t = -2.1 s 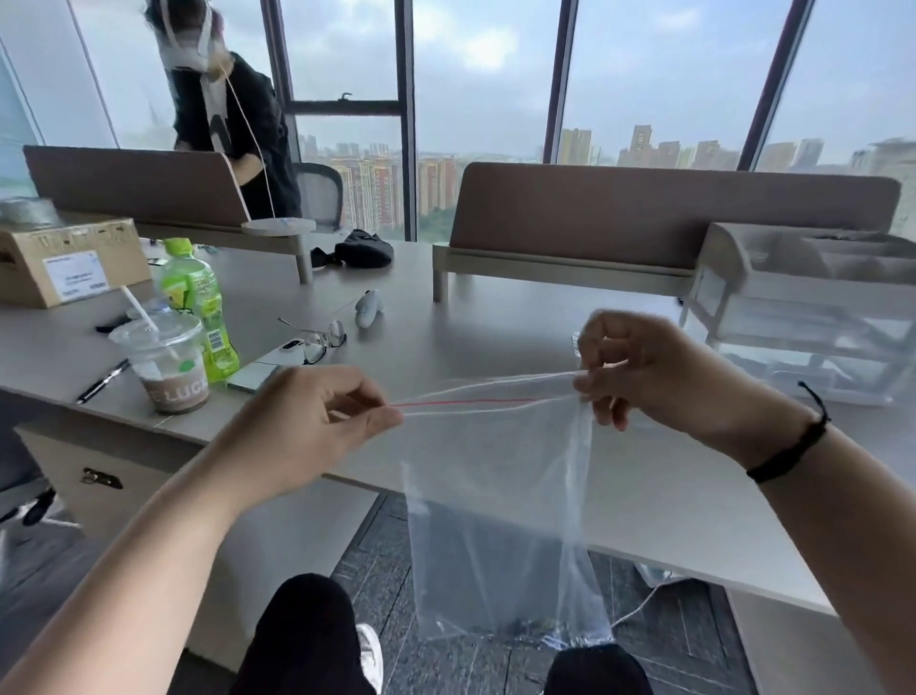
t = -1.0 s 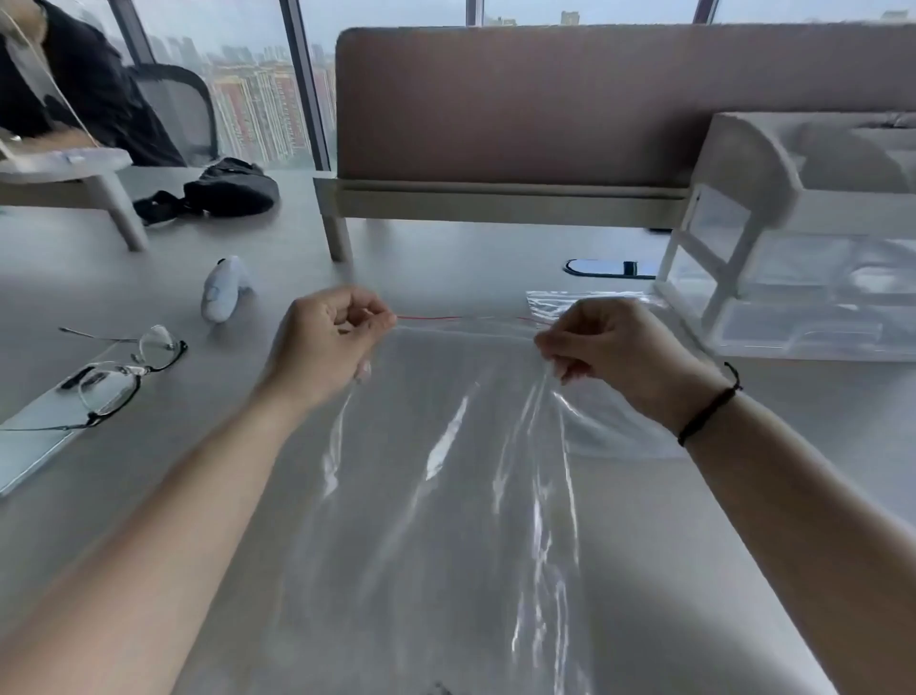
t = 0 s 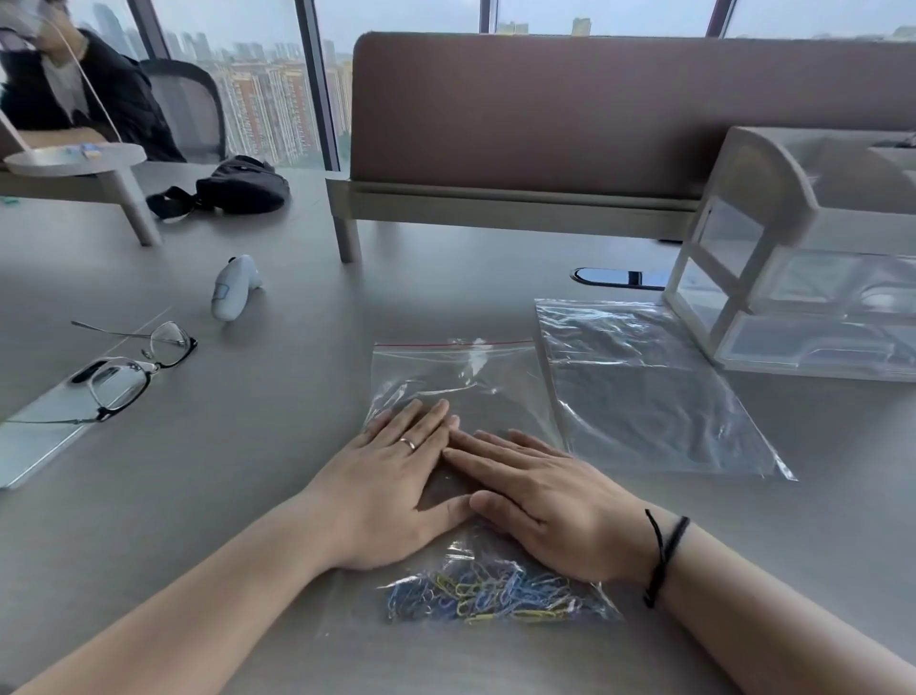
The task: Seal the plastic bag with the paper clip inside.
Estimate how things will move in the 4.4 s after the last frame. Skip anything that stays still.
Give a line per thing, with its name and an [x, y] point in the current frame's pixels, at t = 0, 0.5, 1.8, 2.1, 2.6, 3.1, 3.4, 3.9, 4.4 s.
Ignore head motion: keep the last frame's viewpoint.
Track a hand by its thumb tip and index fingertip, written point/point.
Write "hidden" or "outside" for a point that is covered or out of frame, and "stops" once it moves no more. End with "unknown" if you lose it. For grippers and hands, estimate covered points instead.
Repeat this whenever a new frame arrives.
clear zip bag with paper clips: [465, 466] [457, 465] [455, 480] [456, 480] [453, 472] [457, 478] [462, 475] [449, 482] [451, 483]
left hand: [478, 496]/[457, 405] [471, 482]/[456, 401] [498, 565]/[453, 439] [439, 440]/[431, 381] [481, 470]/[437, 392] [460, 454]/[436, 386] [470, 440]/[437, 386] [466, 448]/[435, 389] [474, 413]/[449, 373]
right hand: [472, 489]/[443, 437] [460, 511]/[440, 442] [446, 460]/[423, 431] [446, 449]/[432, 391] [447, 426]/[440, 388] [448, 432]/[455, 386] [468, 426]/[461, 387] [451, 439]/[452, 390] [453, 406]/[450, 364]

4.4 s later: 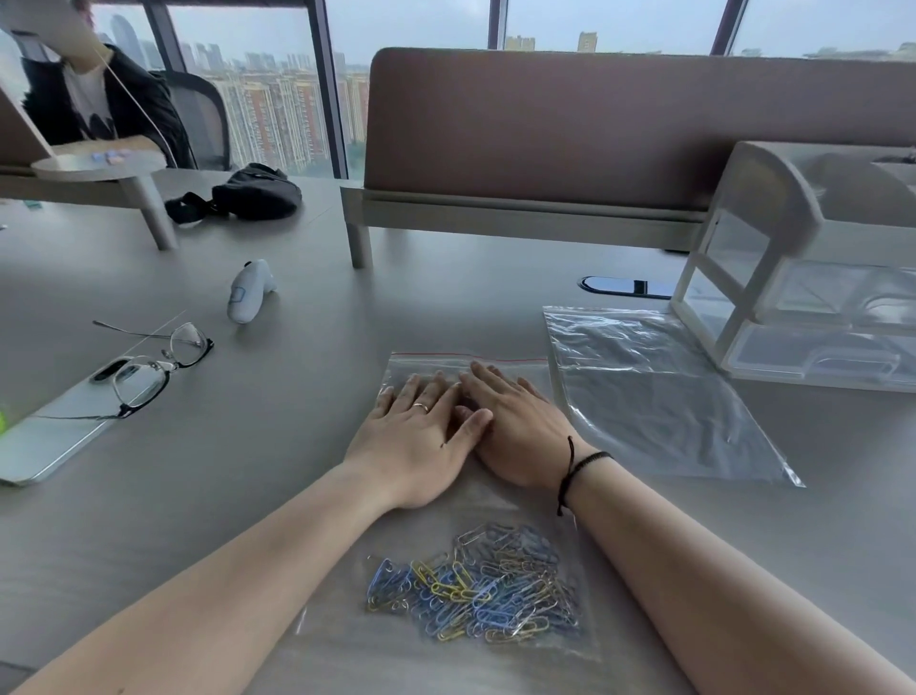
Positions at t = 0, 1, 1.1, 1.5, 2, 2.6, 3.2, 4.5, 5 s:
left hand: [485, 415]/[460, 377] [482, 388]/[463, 359] [486, 391]/[460, 360] [490, 386]/[459, 358] [490, 387]/[467, 358] [457, 381]/[432, 355] [426, 375]/[401, 352] [444, 384]/[451, 342] [438, 383]/[439, 349]
right hand: [464, 409]/[460, 368] [474, 392]/[454, 370] [463, 394]/[456, 365] [460, 395]/[455, 359] [464, 394]/[449, 387] [465, 379]/[486, 392] [511, 371]/[526, 385] [444, 377]/[434, 370] [446, 372]/[440, 371]

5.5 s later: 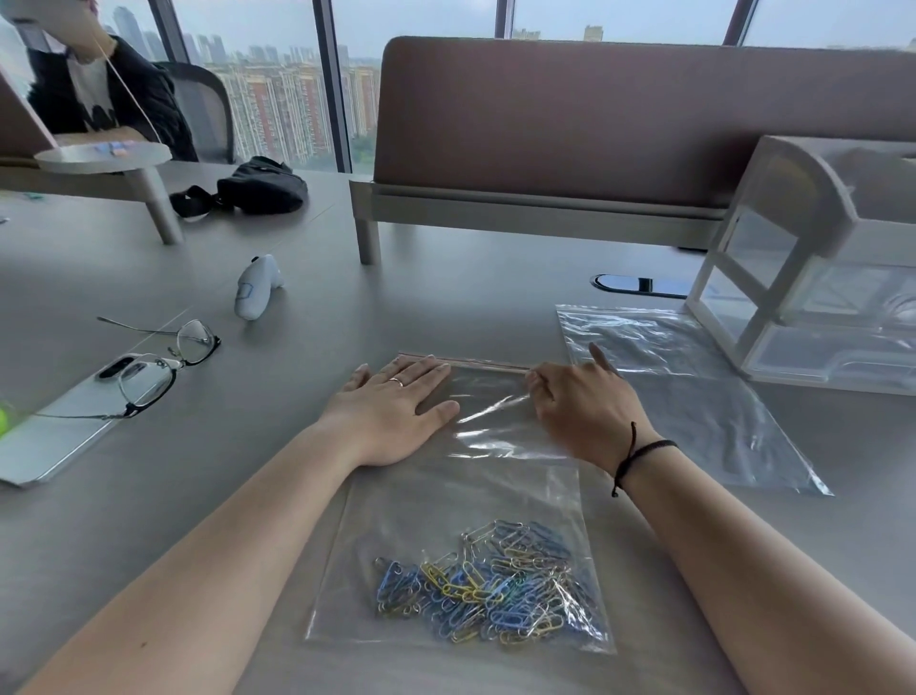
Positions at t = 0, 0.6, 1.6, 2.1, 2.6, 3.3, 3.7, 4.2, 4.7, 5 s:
clear zip bag with paper clips: [465, 484] [463, 480] [456, 456] [460, 460] [458, 466] [466, 503] [454, 536] [455, 549] [460, 550] [478, 554]
left hand: [453, 400]/[447, 360] [453, 398]/[421, 354] [408, 361]/[387, 271] [394, 364]/[428, 305] [394, 342]/[399, 330] [378, 395]/[381, 382] [365, 433]/[378, 441] [419, 447]/[423, 422] [425, 485]/[449, 445] [458, 506]/[451, 441]
right hand: [541, 369]/[535, 386] [520, 386]/[536, 367] [528, 381]/[560, 346] [528, 370]/[503, 379] [543, 359]/[543, 357] [568, 424]/[572, 417] [527, 596]/[538, 591] [528, 450]/[523, 441] [505, 508]/[514, 435] [518, 500]/[523, 460]

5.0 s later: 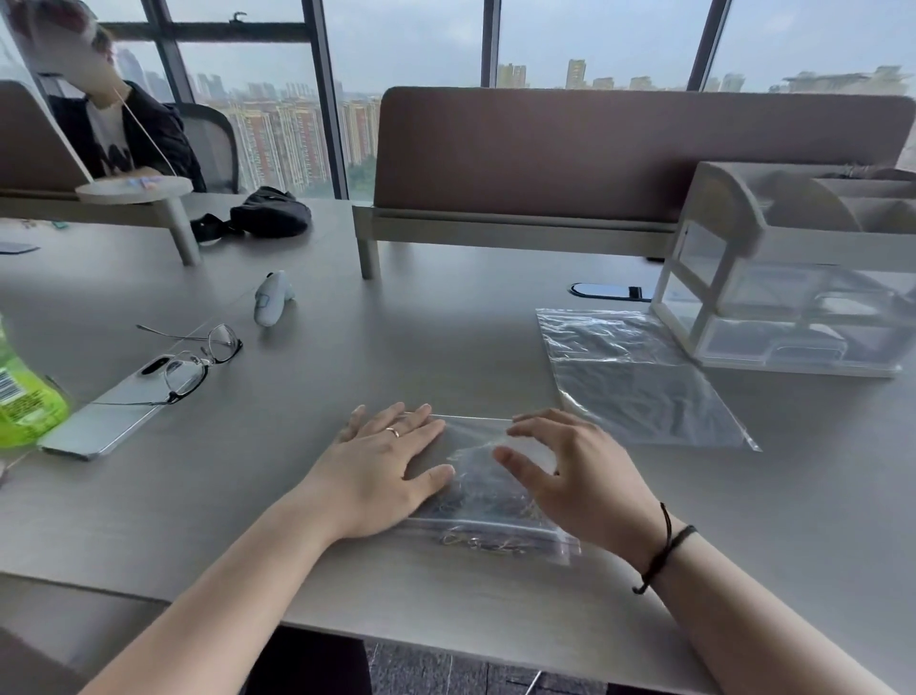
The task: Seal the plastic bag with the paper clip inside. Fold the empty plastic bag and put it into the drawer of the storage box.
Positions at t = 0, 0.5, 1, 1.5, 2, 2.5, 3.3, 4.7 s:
clear zip bag with paper clips: [465, 487] [469, 482] [458, 463] [463, 468] [433, 435] [415, 363] [420, 356] [420, 356]
empty clear zip bag: [630, 373] [630, 373] [630, 373] [630, 373] [630, 373] [630, 373] [618, 367] [602, 386]
left hand: [450, 462]/[444, 416] [463, 503]/[453, 425] [453, 489]/[447, 411] [406, 417]/[414, 400] [401, 371]/[405, 373] [387, 316]/[381, 303] [598, 422]/[591, 412] [527, 417]/[538, 417]
right hand: [496, 445]/[503, 424] [473, 555]/[499, 433] [464, 515]/[485, 415] [535, 432]/[534, 429] [531, 416]/[533, 392] [538, 400]/[557, 358] [676, 399]/[702, 394] [690, 439]/[679, 445]

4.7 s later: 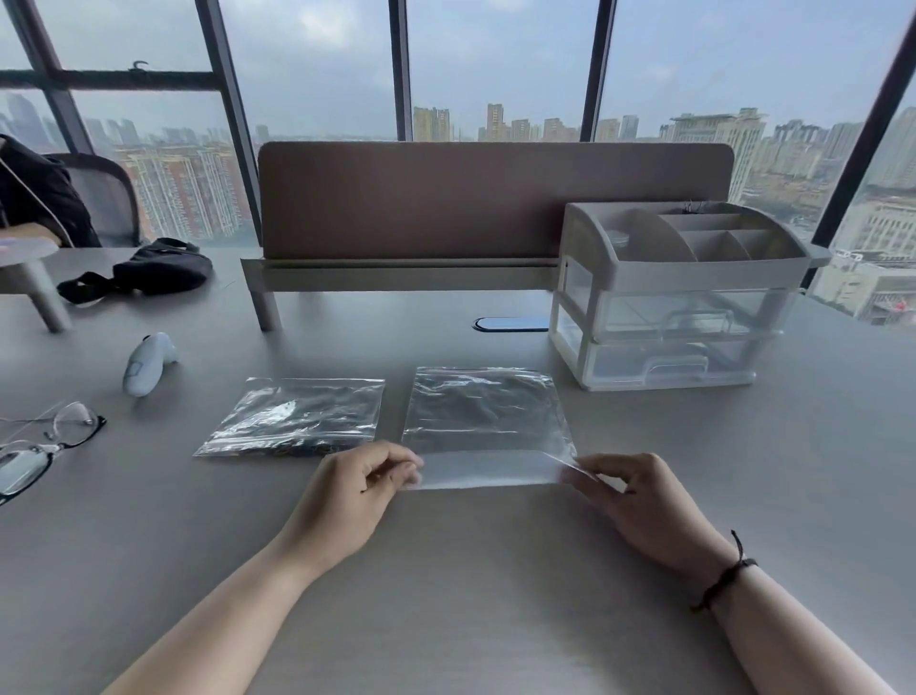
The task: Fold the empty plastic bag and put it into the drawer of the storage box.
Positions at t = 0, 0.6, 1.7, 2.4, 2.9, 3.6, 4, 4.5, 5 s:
empty clear zip bag: [487, 427] [496, 465] [486, 454] [486, 450] [485, 452] [484, 446] [485, 442] stops
left hand: [409, 470]/[419, 469] [427, 487]/[423, 493] [416, 414]/[390, 399] [462, 459]/[457, 449] [480, 505]/[479, 454] [456, 482]/[464, 461] [434, 462]/[446, 451] [418, 472]/[453, 449] [430, 464]/[445, 460]
right hand: [564, 473]/[556, 479] [597, 452]/[584, 468] [549, 445]/[550, 411] [516, 450]/[520, 424] [497, 475]/[492, 430] [504, 470]/[511, 479] [559, 470]/[537, 443] [554, 481]/[514, 432] [551, 467]/[547, 452]

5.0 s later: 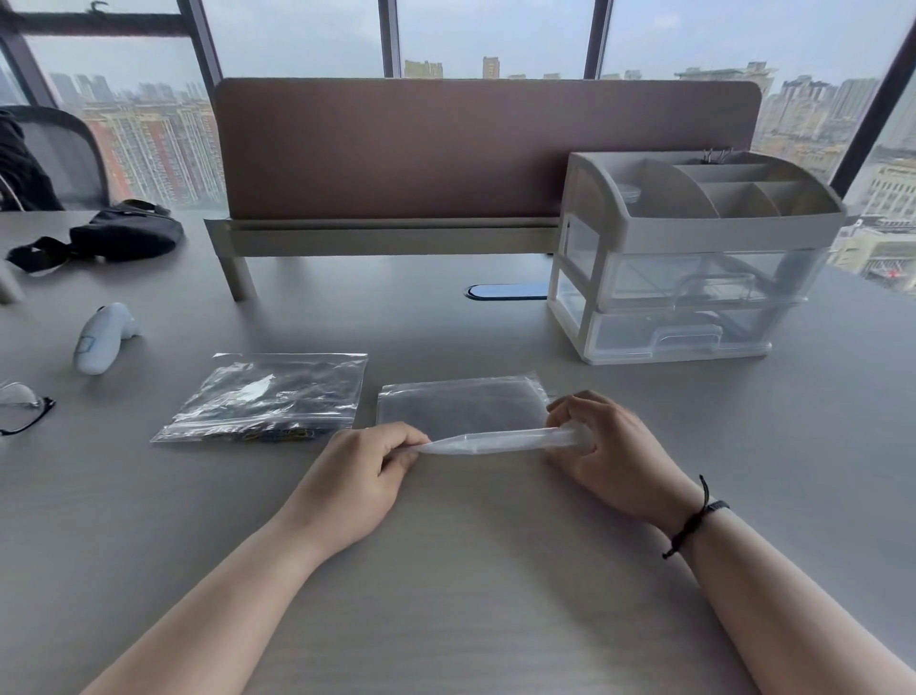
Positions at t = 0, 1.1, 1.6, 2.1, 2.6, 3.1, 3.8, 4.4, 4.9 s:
empty clear zip bag: [472, 420] [485, 427] [491, 409] [472, 432] [489, 436] [509, 435] [517, 417] [573, 385] [643, 355]
left hand: [415, 450]/[432, 445] [422, 453]/[422, 427] [406, 390]/[413, 410] [389, 414]/[372, 393] [475, 480]/[457, 448] [441, 431]/[452, 438] [474, 422]/[469, 396] [523, 402]/[527, 384] [593, 372]/[596, 355]
right hand: [550, 451]/[546, 434] [562, 447]/[570, 451] [553, 432]/[566, 436] [550, 415]/[562, 435] [548, 417]/[564, 408] [534, 448]/[579, 339] [580, 396]/[580, 398] [721, 334]/[690, 354] [724, 315]/[680, 322]

